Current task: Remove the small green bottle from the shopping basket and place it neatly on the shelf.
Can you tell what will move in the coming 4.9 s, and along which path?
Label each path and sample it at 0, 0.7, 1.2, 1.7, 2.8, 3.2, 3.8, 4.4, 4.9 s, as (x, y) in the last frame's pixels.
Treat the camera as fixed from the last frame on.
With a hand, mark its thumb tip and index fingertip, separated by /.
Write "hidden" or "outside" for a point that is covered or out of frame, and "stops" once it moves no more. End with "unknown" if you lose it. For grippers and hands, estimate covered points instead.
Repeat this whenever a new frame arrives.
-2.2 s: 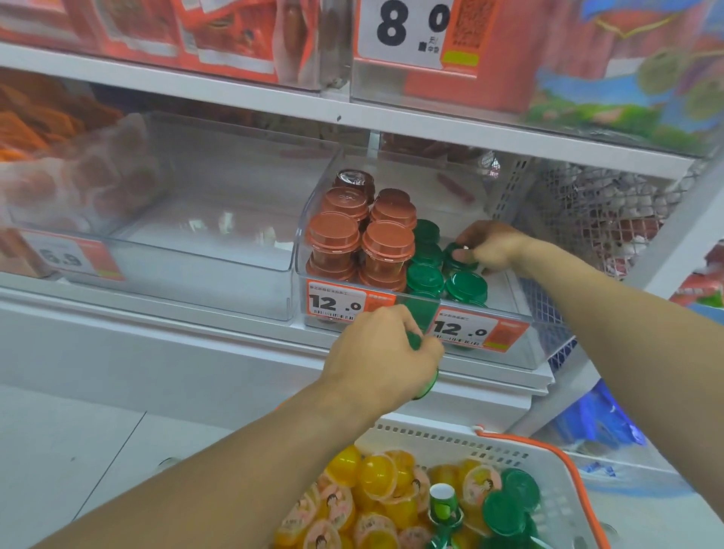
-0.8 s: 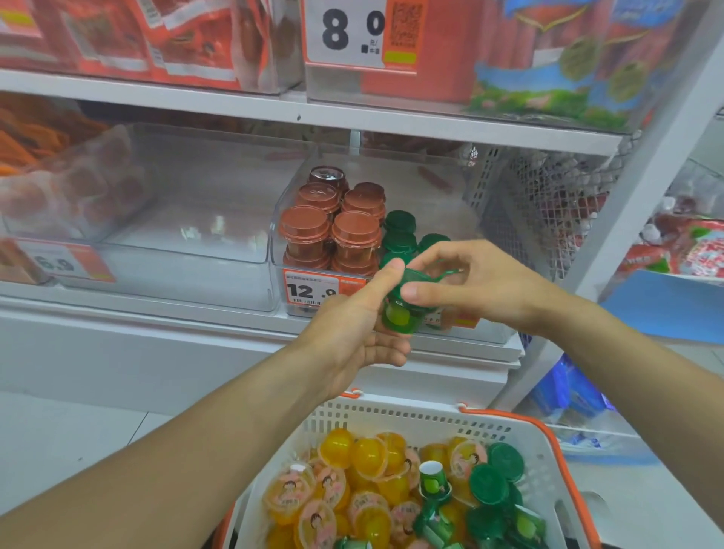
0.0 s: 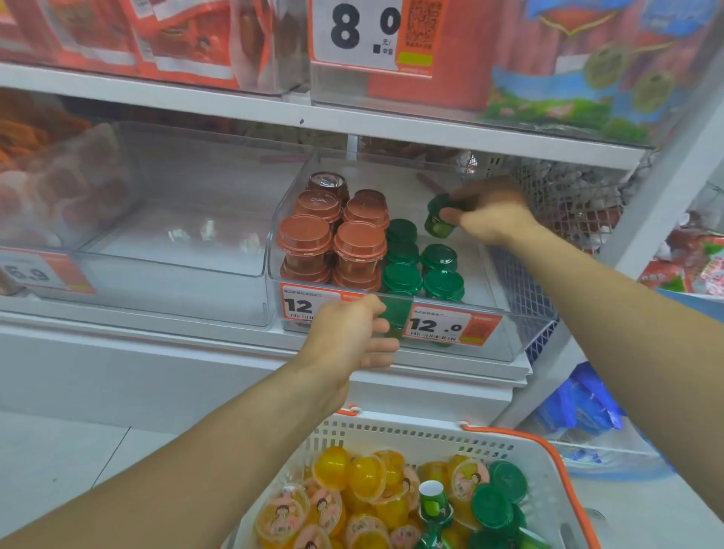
small green jelly cup: (442, 216) (431, 235) (435, 237) stops
small green jelly cup: hidden hidden hidden hidden (402, 457) (392, 443) (519, 329) (509, 304) (513, 334)
small green jelly cup: hidden hidden hidden hidden (360, 527) (352, 479) (405, 382) (428, 398) (426, 396)
left hand: (380, 303)/(387, 309) (376, 311)/(378, 313) (396, 379)/(394, 395) outside (375, 452)/(404, 511) (360, 395)/(399, 445) (430, 304)/(457, 378) (442, 363)/(440, 384) (442, 365)/(438, 383)
right hand: (437, 207)/(440, 196) (428, 236)/(432, 231) (448, 224)/(434, 226) (420, 548)/(430, 537) (401, 445)/(394, 438) (385, 416)/(398, 404) (478, 291)/(468, 284) (476, 282)/(500, 278) (481, 305)/(498, 305)

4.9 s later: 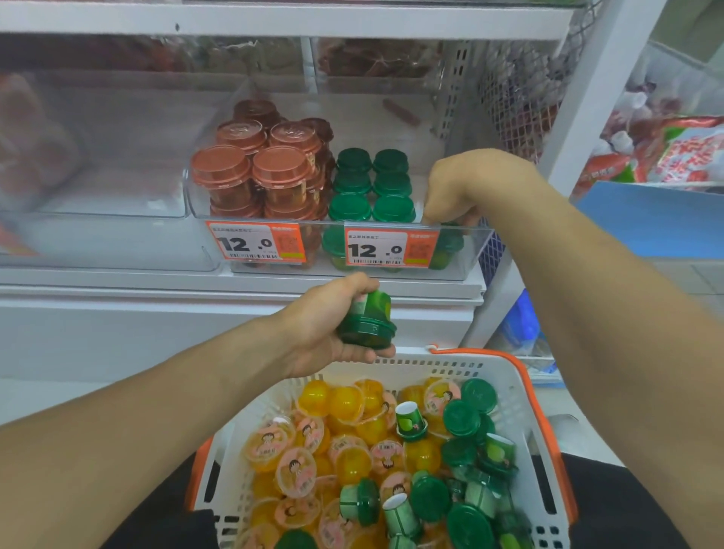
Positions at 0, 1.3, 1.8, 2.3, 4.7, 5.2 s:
small green jelly cup: (368, 319) (366, 285) (343, 228) (408, 153) (437, 211) (437, 211)
small green jelly cup: (462, 418) (462, 418) (462, 418) (462, 418) (438, 416) (356, 284)
small green jelly cup: (360, 501) (360, 501) (360, 501) (360, 501) (368, 457) (292, 369)
left hand: (379, 287)/(383, 307) (364, 257)/(398, 296) (329, 208)/(357, 272) (333, 238)/(369, 289) (391, 436)/(392, 466) (348, 361)/(370, 384)
right hand: (424, 224)/(442, 222) (354, 294)/(332, 252) (344, 223)/(329, 195) (399, 134)/(406, 124) (440, 437)/(431, 402) (379, 271)/(346, 267)

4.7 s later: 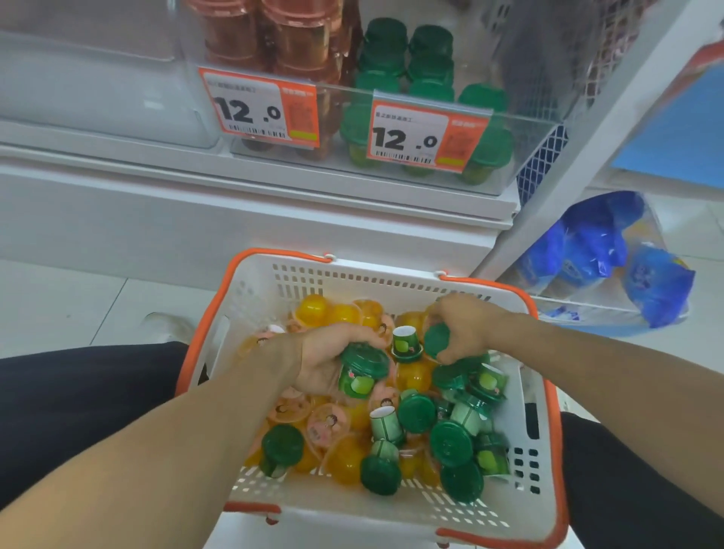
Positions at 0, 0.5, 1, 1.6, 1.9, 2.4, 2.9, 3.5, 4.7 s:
small green jelly cup: (439, 341) (383, 159) (404, 129) (413, 79) (418, 54) (498, 18) (472, 81) hidden (479, 76)
small green jelly cup: (362, 370) (296, 268) (340, 162) (336, 115) (342, 105) (358, 160) (371, 175) (370, 133) (478, 16)
left hand: (391, 351)/(388, 379) (364, 255)/(382, 290) (391, 83)/(430, 137) (389, 49)/(436, 91) (391, 38)/(442, 71) (363, 99)/(412, 140) (370, 106)/(421, 155) (387, 94)/(429, 128) (383, 131)/(404, 169)
right hand: (437, 361)/(432, 328) (420, 142)/(374, 143) (393, 18)/(426, 139) outside/(424, 64) outside/(413, 35) outside/(529, 7) (457, 77)/(486, 69) (403, 54)/(406, 65) (476, 20)/(487, 11)

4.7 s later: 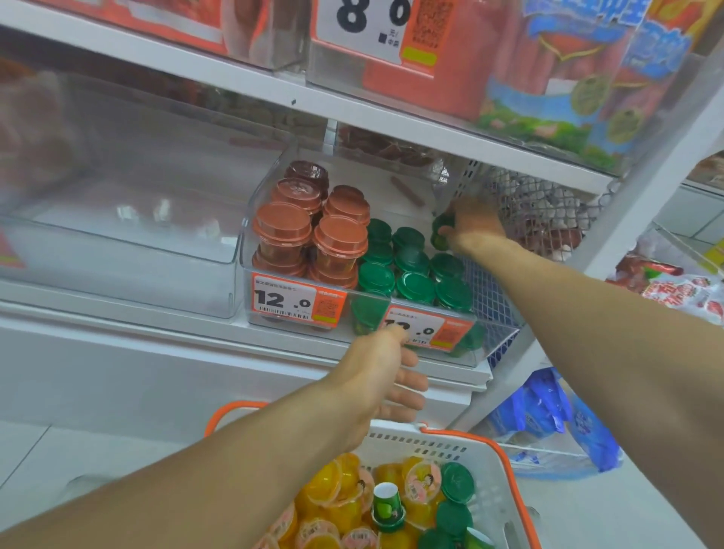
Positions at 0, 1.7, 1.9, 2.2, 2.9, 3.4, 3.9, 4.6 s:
small green jelly cup: (443, 231) (441, 247) stops
small green jelly cup: hidden hidden hidden outside (428, 454) (469, 347) (488, 352) (458, 312)
small green jelly cup: hidden hidden hidden outside outside (432, 431) (435, 429) (425, 385)
left hand: (400, 331)/(417, 361) outside outside outside (383, 494)/(404, 531) (497, 372)/(477, 384) (463, 334)/(484, 338) (454, 317)/(454, 319)
right hand: (441, 231)/(447, 226) outside/(458, 532) outside/(467, 529) outside/(464, 527) (431, 424)/(416, 433) (465, 312)/(440, 311) (477, 306)/(460, 312) (474, 301)/(462, 292)

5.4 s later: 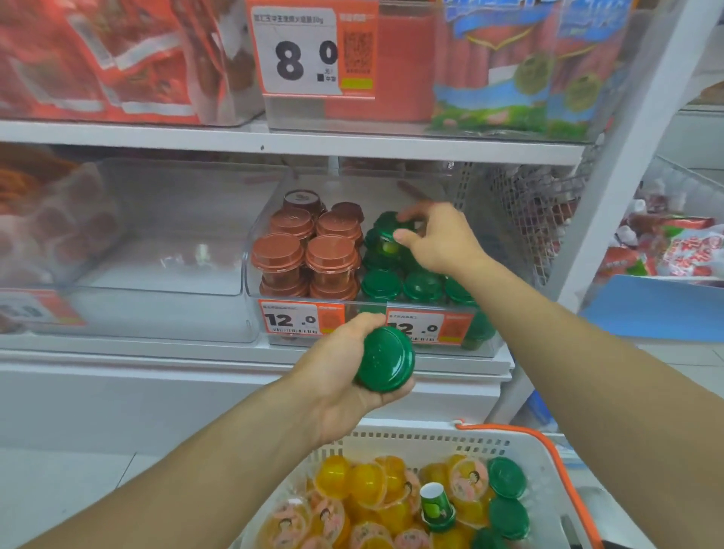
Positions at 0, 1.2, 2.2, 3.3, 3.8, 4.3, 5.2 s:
small green jelly cup: (391, 235) (382, 224) stops
small green jelly cup: (385, 359) (385, 319) (421, 214) (417, 227) stops
small green jelly cup: outside outside outside outside outside outside (425, 325)
small green jelly cup: outside outside outside outside outside outside (403, 394)
left hand: (391, 323)/(396, 338) (358, 299)/(406, 299) (372, 306)/(409, 345) (403, 466)/(389, 472) unknown
right hand: (396, 229)/(399, 217) (385, 305)/(377, 285) (411, 201)/(419, 203) (400, 445)/(403, 448) outside outside (421, 293)/(402, 317)

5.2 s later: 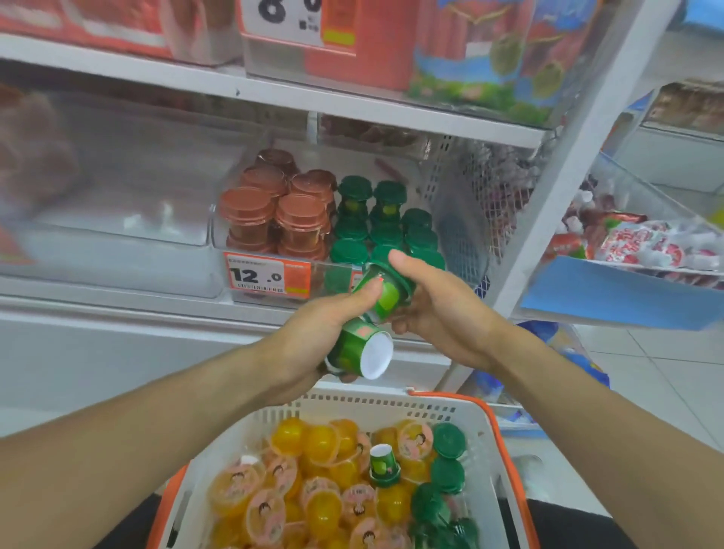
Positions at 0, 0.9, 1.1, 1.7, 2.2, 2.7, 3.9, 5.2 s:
small green jelly cup: (387, 288) (420, 211) (421, 206) stops
small green jelly cup: (361, 349) (331, 292) (333, 297) (337, 288) (394, 272) (409, 287) (351, 214) (357, 219)
left hand: (386, 285)/(399, 307) (323, 256)/(351, 280) (325, 257)/(354, 283) (344, 269)/(357, 283) (389, 253)/(410, 276) (396, 277)/(420, 300) (367, 322)/(377, 343) outside
right hand: (385, 254)/(366, 279) (419, 200)/(433, 206) (418, 196)/(429, 203) (410, 214)/(399, 215) (412, 276)/(386, 275) (430, 285)/(417, 261) (349, 210)/(358, 200) outside

